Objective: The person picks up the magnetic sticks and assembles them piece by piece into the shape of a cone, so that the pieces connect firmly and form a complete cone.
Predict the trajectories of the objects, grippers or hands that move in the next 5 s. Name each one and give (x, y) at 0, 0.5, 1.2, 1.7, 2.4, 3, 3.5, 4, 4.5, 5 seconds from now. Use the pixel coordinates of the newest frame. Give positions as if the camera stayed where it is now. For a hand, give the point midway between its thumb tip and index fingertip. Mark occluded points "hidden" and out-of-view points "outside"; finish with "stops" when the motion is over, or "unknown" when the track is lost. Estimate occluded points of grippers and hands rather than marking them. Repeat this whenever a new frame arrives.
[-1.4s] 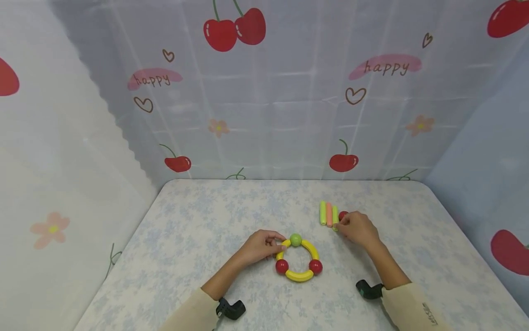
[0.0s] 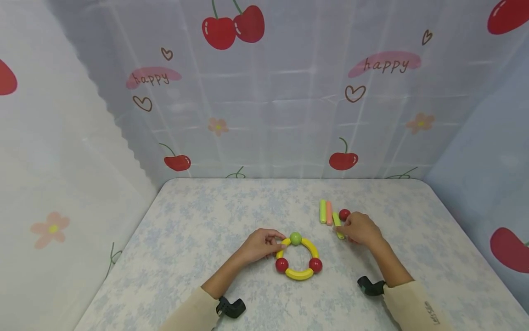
light green magnetic stick: (338, 226) (345, 228) (329, 218) (313, 217) (302, 223) (301, 226) stops
left hand: (289, 243) (289, 244) (288, 244) (289, 244) (290, 244) (291, 245) (291, 245) (289, 253) (289, 262) (288, 260)
right hand: (342, 235) (351, 236) (331, 226) (315, 227) (305, 234) (303, 236) (302, 236) (303, 240) stops

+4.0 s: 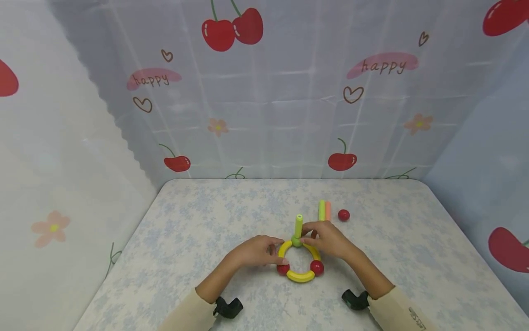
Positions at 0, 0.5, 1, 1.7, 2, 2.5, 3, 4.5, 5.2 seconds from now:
yellow magnetic ring with red and green balls: (299, 261) (299, 261) (299, 261) (295, 257) (292, 255) (289, 252) (289, 252) (293, 255) (292, 255)
light green magnetic stick: (298, 227) (298, 228) (299, 228) (307, 228) (307, 228) (308, 235) (309, 235) (313, 257) (313, 257)
left hand: (288, 253) (288, 262) (287, 260) (278, 251) (276, 246) (278, 237) (271, 255) (282, 244) (282, 244)
right hand: (302, 240) (301, 243) (302, 243) (310, 242) (312, 241) (312, 243) (312, 243) (328, 217) (330, 217)

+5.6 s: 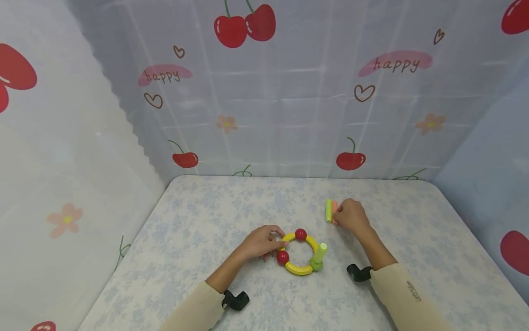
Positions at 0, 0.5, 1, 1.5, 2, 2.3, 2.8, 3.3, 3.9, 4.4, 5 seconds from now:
pink magnetic stick: (335, 212) (334, 213) (332, 214) (317, 214) (310, 215) (309, 217) (307, 222) (305, 222) (305, 222) (307, 222) (314, 223)
right hand: (338, 217) (338, 219) (335, 217) (320, 218) (314, 221) (312, 223) (308, 225) (307, 226) (310, 230) (312, 231) (316, 232)

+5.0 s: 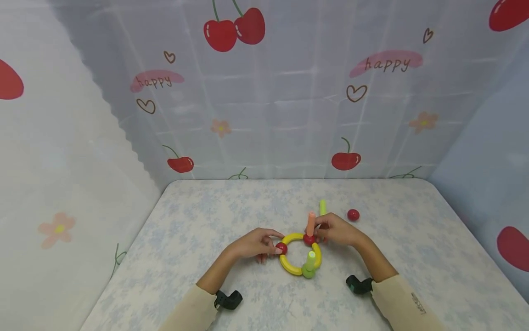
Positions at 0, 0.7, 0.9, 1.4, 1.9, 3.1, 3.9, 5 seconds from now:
light green magnetic stick: (311, 261) (296, 264) (291, 262) (282, 255) stops
pink magnetic stick: (311, 224) (320, 234) (322, 239) (323, 252) stops
light green magnetic stick: (323, 209) (323, 209) (323, 209) (323, 209) (323, 209) (320, 212) (316, 217) (307, 218)
left hand: (286, 245) (288, 241) (290, 239) (296, 236) (293, 237) (289, 244) stops
right hand: (313, 233) (321, 244) (322, 247) (325, 258) (327, 238) (322, 207) (317, 214) (310, 219)

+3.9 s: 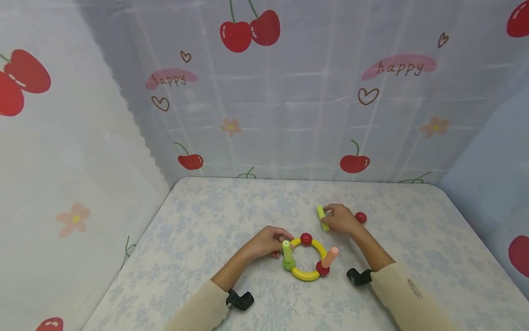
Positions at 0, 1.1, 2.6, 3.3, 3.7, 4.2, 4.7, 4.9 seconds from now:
light green magnetic stick: (323, 218) (314, 219) (309, 226) stops
red magnetic ball: (360, 218) (360, 218) hidden (361, 218) (360, 217) (357, 218) (344, 216) (336, 215)
right hand: (324, 215) (317, 220) (334, 213) (362, 212) (359, 216) (356, 217) (342, 216) (336, 214)

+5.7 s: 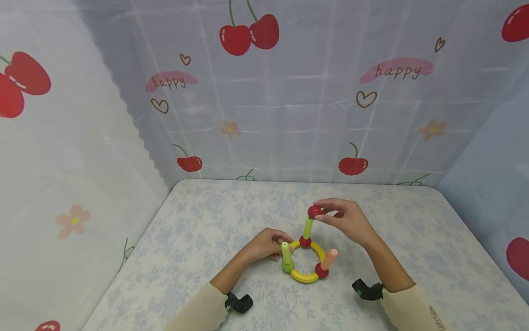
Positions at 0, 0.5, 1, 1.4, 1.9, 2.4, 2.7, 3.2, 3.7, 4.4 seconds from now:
pink magnetic stick: (329, 259) (329, 259) (329, 259) (329, 259) (329, 259) (329, 259) (329, 259) (329, 259) (323, 256) (316, 256)
light green magnetic stick: (308, 228) (308, 230) (309, 229) (307, 233) (305, 238) (305, 241) hidden hidden hidden hidden
red magnetic ball: (315, 212) (312, 214) (312, 214) (310, 218) (306, 228) (304, 232) (303, 234) (304, 234) (304, 234) (308, 237)
left hand: (293, 246) (289, 241) (283, 254) (292, 254) (296, 252) stops
right hand: (318, 212) (316, 213) (316, 212) (314, 216) (310, 226) (308, 231) (309, 230) (333, 247) (324, 258) (317, 256)

